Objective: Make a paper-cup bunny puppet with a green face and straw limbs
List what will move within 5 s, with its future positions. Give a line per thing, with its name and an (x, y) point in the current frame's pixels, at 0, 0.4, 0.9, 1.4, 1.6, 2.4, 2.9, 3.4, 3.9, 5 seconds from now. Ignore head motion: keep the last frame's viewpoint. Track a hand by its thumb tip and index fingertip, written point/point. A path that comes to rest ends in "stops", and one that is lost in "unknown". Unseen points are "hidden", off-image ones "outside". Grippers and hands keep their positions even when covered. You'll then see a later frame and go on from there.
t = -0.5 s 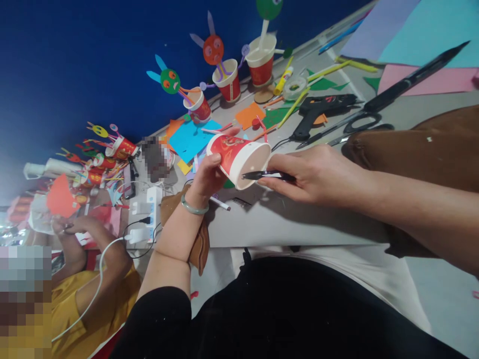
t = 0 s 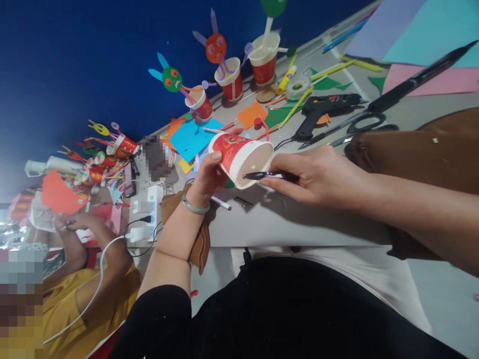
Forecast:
red and white paper cup: (240, 160) (240, 158) (232, 152) (236, 155) (237, 154) (228, 144) (231, 153) (237, 158) (241, 160) (234, 154)
small purple-handled snips: (271, 175) (270, 172) (271, 168) (274, 170) (274, 171) (275, 161) (277, 155) (278, 157) (277, 157) (280, 152)
left hand: (222, 146)/(237, 120) (222, 144)/(240, 120) (216, 144)/(228, 117) (223, 151)/(235, 128) (224, 151)/(234, 128) (221, 152)/(224, 125) (225, 167)/(215, 135) (235, 189)/(222, 143) (240, 190)/(226, 145) (229, 183)/(212, 138)
right hand: (262, 176)/(264, 177) (260, 174)/(265, 176) (259, 170)/(268, 174) (261, 171)/(269, 176) (260, 171)/(268, 177) (264, 165)/(270, 166) (270, 158)/(277, 154) (275, 159)/(279, 151) (276, 159)/(278, 152) (274, 152)/(276, 147)

